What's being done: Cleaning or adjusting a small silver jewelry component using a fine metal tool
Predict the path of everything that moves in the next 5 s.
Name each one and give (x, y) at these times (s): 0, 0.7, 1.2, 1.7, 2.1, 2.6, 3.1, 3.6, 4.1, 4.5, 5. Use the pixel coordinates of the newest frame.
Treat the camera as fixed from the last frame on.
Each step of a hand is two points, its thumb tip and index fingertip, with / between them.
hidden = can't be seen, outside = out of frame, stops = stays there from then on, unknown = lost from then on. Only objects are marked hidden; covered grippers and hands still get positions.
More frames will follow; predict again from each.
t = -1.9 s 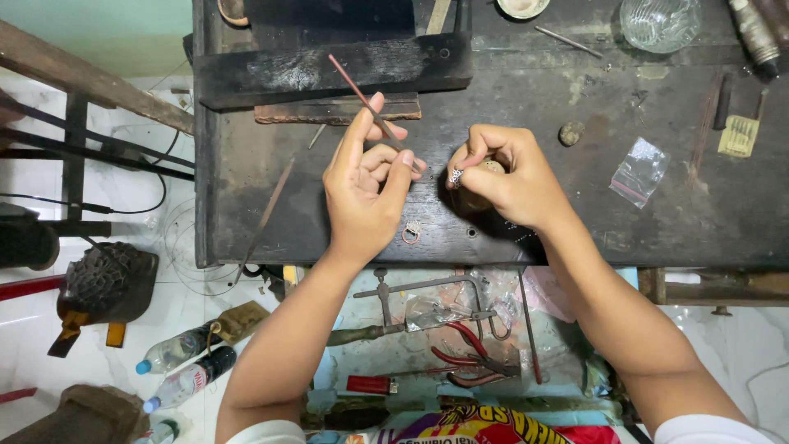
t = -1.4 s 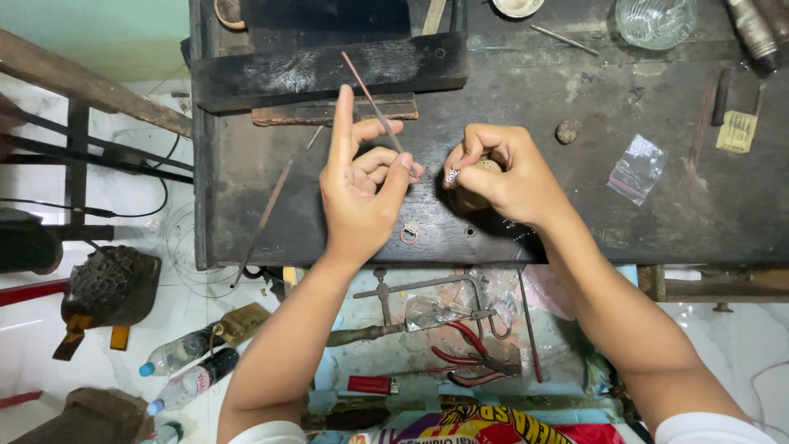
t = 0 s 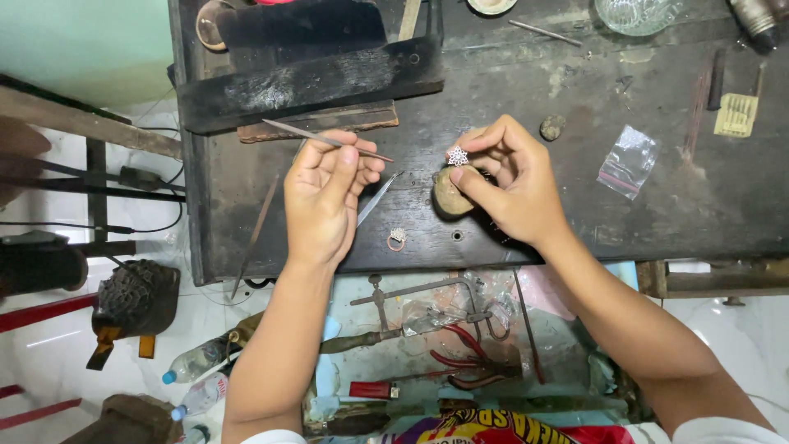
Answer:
thin metal needle file: (328, 141) (353, 158) (358, 163) (374, 173) (382, 174) (385, 179) stops
silver filigree flower ring: (457, 157) (455, 160) (447, 162) (443, 168) stops
left hand: (349, 148)/(353, 136) (365, 160)/(370, 155) (382, 165)/(379, 158) (414, 166)/(424, 165) (414, 168)/(423, 170) (418, 169)/(426, 173) stops
right hand: (456, 173)/(470, 151) (451, 177)/(465, 152) (447, 178)/(455, 153) (451, 179)/(452, 155) (450, 181)/(453, 158) (448, 181)/(452, 158) (444, 180)/(447, 158) stops

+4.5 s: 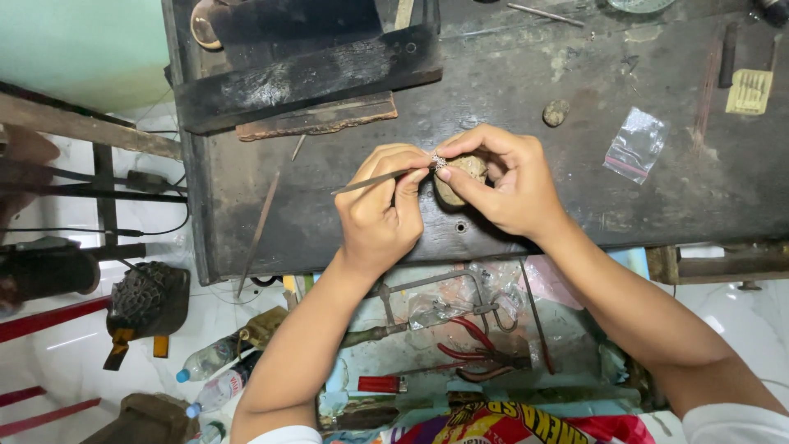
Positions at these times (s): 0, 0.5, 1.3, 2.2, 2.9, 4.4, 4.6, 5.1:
thin metal needle file: (381, 179) (383, 177) (364, 201) (362, 157) (377, 151) (391, 169) stops
silver filigree flower ring: (439, 163) (439, 162) (476, 189) (459, 143) (447, 155) stops
left hand: (420, 164)/(426, 167) (421, 163)/(427, 166) (392, 170)/(404, 157) (408, 148)/(421, 147) (415, 150)/(421, 152) (428, 159)/(433, 164) stops
right hand: (443, 171)/(445, 154) (442, 171)/(445, 155) (487, 198)/(485, 172) (459, 152)/(465, 129) (450, 170)/(454, 146) (442, 170)/(451, 162) stops

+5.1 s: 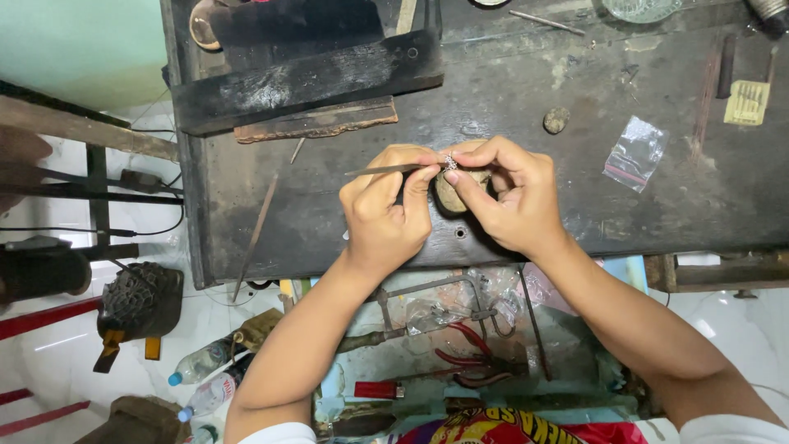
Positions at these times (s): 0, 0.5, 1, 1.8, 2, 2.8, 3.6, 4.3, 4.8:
thin metal needle file: (393, 169) (392, 167) (356, 163) (490, 331) (484, 324) (475, 291) (473, 290) (477, 278) (478, 260)
silver filigree flower ring: (450, 164) (450, 162) (460, 166) (555, 259) (571, 264) (578, 272) (567, 268) (561, 236) (549, 250)
left hand: (431, 160)/(437, 167) (430, 162)/(436, 164) (395, 150)/(404, 140) (553, 309)/(538, 284) (543, 295)/(536, 275) (550, 269)/(562, 287) (548, 266)/(561, 272) (532, 265)/(545, 258) (521, 245)/(555, 237)
right hand: (442, 172)/(453, 166) (448, 169)/(455, 160) (461, 178)/(474, 170) (583, 263)/(556, 235) (602, 286)/(589, 243) (570, 343)/(662, 264) (572, 332)/(610, 250) (564, 258)/(595, 229) (546, 297)/(594, 214)

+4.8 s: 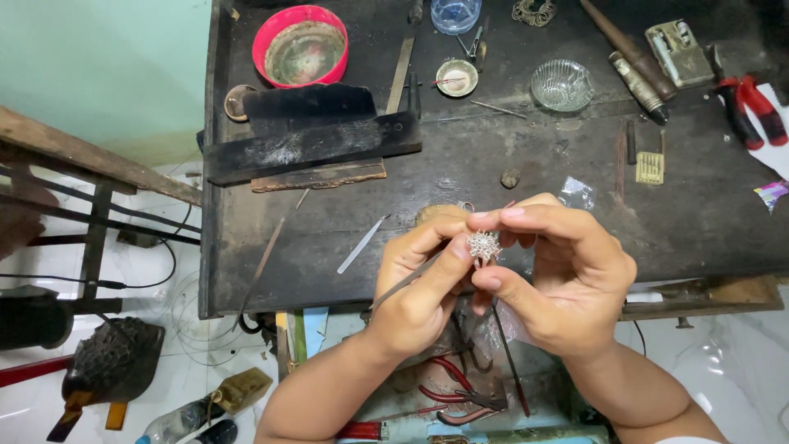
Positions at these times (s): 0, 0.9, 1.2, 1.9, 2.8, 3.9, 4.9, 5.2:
thin metal needle file: (438, 258) (435, 262) (432, 258) (430, 255) (334, 249) (392, 256) (385, 252) (380, 255)
silver filigree flower ring: (483, 247) (490, 243) (485, 245) (475, 249) (414, 220) stops
left hand: (465, 244)/(489, 241) (468, 252)/(476, 250) (462, 244)/(473, 248) (456, 238)/(469, 239) (346, 239)/(365, 221) (390, 250)/(407, 222) (385, 240)/(410, 229) (381, 239)/(409, 233)
right hand: (482, 277)/(507, 220) (480, 268)/(513, 241) (486, 267)/(517, 248) (465, 271)/(481, 225) (401, 230)/(409, 209) (425, 221)/(418, 214) (420, 222)/(413, 221) (421, 221)/(412, 219)

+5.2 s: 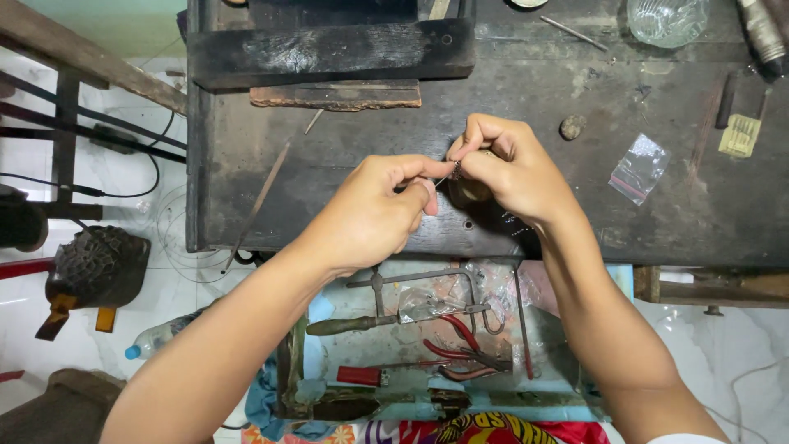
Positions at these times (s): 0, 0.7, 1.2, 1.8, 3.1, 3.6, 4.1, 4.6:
thin metal needle file: (417, 203) (398, 148) (389, 162) (413, 128) (423, 169) (423, 179) (425, 185) (430, 186)
left hand: (421, 184)/(456, 179) (403, 141)/(418, 116) (404, 153)/(411, 158) (417, 128)/(419, 125) (455, 158)/(456, 166) (456, 163)/(455, 169) (461, 164)/(459, 171) (469, 163)/(466, 171)
right hand: (466, 166)/(456, 161) (472, 181)/(460, 157) (468, 177)/(470, 151) (465, 174)/(472, 148) (461, 178)/(470, 155) stops

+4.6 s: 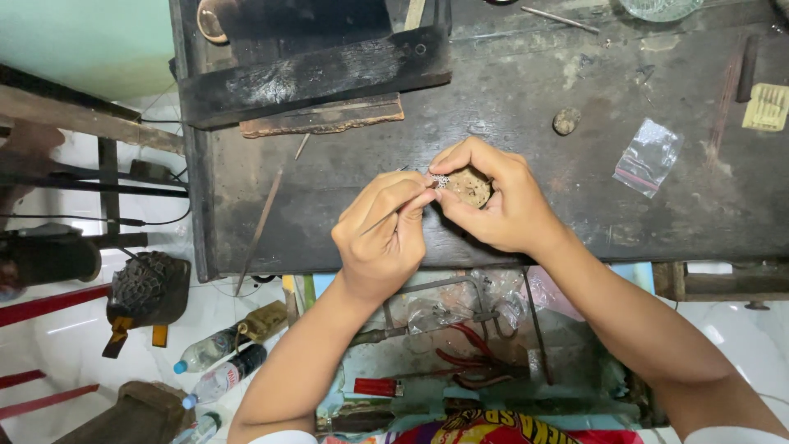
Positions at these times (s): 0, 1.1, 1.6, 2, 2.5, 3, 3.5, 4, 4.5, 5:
thin metal needle file: (391, 215) (390, 195) (395, 199) (392, 198) (341, 186) (394, 249) (404, 253) (376, 219) (376, 146) (396, 159)
silver filigree flower ring: (440, 181) (440, 181) (442, 181) (441, 181) (440, 180) (502, 209) (518, 215) (528, 208) (497, 133) (472, 161)
left hand: (427, 187)/(427, 194) (422, 179)/(421, 188) (428, 181)/(426, 190) (423, 182)/(422, 191) (374, 172)/(380, 170) (417, 224)/(431, 204) (420, 241)/(435, 226) (416, 220)/(427, 187) (404, 144)/(414, 139) (431, 155)/(439, 153)
right hand: (435, 191)/(443, 175) (436, 189)/(441, 174) (437, 189)/(442, 174) (436, 189)/(442, 172) (432, 190)/(438, 172) (502, 231)/(493, 198) (508, 238)/(521, 196) (496, 240)/(533, 193) (503, 141)/(493, 117) (477, 165)/(476, 148)

